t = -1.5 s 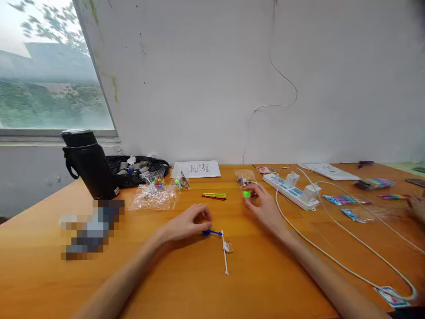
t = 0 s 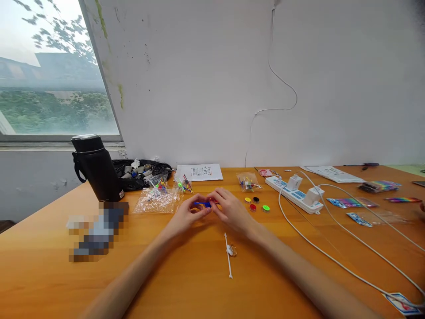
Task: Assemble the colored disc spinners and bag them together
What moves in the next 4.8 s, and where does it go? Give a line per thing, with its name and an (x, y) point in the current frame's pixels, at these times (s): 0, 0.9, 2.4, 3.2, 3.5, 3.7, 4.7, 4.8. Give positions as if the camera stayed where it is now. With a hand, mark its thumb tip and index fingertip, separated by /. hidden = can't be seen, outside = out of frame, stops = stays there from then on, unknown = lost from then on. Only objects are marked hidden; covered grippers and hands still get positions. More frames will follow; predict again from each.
blue disc: (207, 204) hidden hidden (208, 206) (204, 204) (205, 206) (224, 190) (225, 189)
blue stick: (205, 205) (211, 205) (222, 190) hidden hidden hidden (215, 200) (215, 200)
left hand: (212, 209)/(210, 205) (211, 205)/(208, 213) (211, 211)/(207, 218) (208, 201)/(212, 204) (202, 196)/(206, 206) (203, 196)/(206, 210) (215, 220)/(215, 227) (215, 220)/(216, 227)
right hand: (212, 204)/(207, 204) (214, 203)/(209, 207) (225, 193)/(222, 190) (220, 196)/(220, 197) (215, 200)/(211, 197) (205, 213)/(205, 203) (225, 194)/(223, 187) (225, 194)/(222, 187)

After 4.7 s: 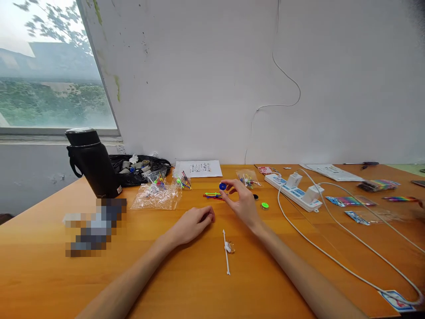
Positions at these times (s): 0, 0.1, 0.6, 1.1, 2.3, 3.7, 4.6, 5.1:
blue disc: (222, 186) (224, 186) (222, 184) (225, 190) (265, 197) stops
white stick: (226, 252) (226, 252) (226, 252) (226, 252) (226, 252) (201, 198) (205, 216) (207, 204)
white disc: (229, 247) (229, 247) (229, 247) (229, 247) (229, 247) (203, 204) (206, 207) (205, 208)
left hand: (213, 216)/(213, 223) (213, 216)/(214, 223) (212, 217)/(213, 223) (212, 217)/(214, 223) (220, 252)/(237, 244) (200, 192)/(205, 197) (210, 204)/(207, 209) (207, 200)/(211, 201)
right hand: (223, 191)/(221, 184) (224, 191)/(221, 183) (224, 190)/(221, 181) (223, 193)/(226, 188) (266, 187)/(266, 190) (211, 205)/(209, 197) (206, 227)/(201, 194) (210, 219)/(201, 197)

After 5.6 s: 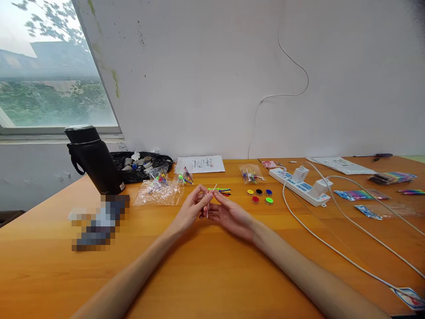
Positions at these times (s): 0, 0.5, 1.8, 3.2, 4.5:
white stick: (211, 200) (217, 202) (225, 189) hidden (219, 189)
white disc: hidden hidden (209, 205) (208, 201) (281, 189)
left hand: (213, 194)/(208, 199) (215, 199)/(211, 202) (217, 205)/(213, 207) (209, 193)/(211, 201) (205, 194)/(205, 203)
right hand: (216, 193)/(207, 198) (217, 194)/(213, 202) (224, 187)/(222, 187) (220, 185)/(217, 186) (283, 191)/(279, 187)

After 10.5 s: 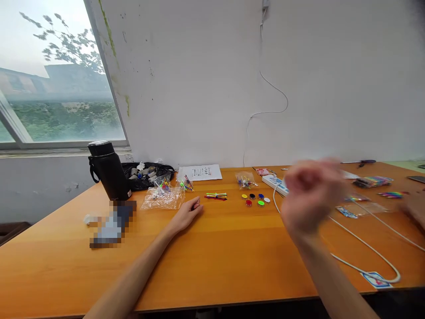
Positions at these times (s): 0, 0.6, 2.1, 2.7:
black disc: (252, 196) (251, 194) (207, 204) (206, 201)
left hand: (203, 205)/(195, 209) (197, 208)/(200, 209) (210, 204)/(209, 199) (206, 201)/(208, 198)

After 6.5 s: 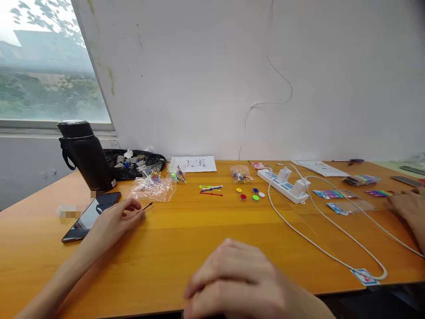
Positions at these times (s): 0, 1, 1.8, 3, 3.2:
yellow disc: (239, 190) (238, 188) hidden (201, 199) (202, 199)
left hand: (145, 210)/(139, 211) (196, 192)/(196, 200) (205, 201)/(207, 196) (204, 197)/(203, 197) (204, 197)/(204, 197)

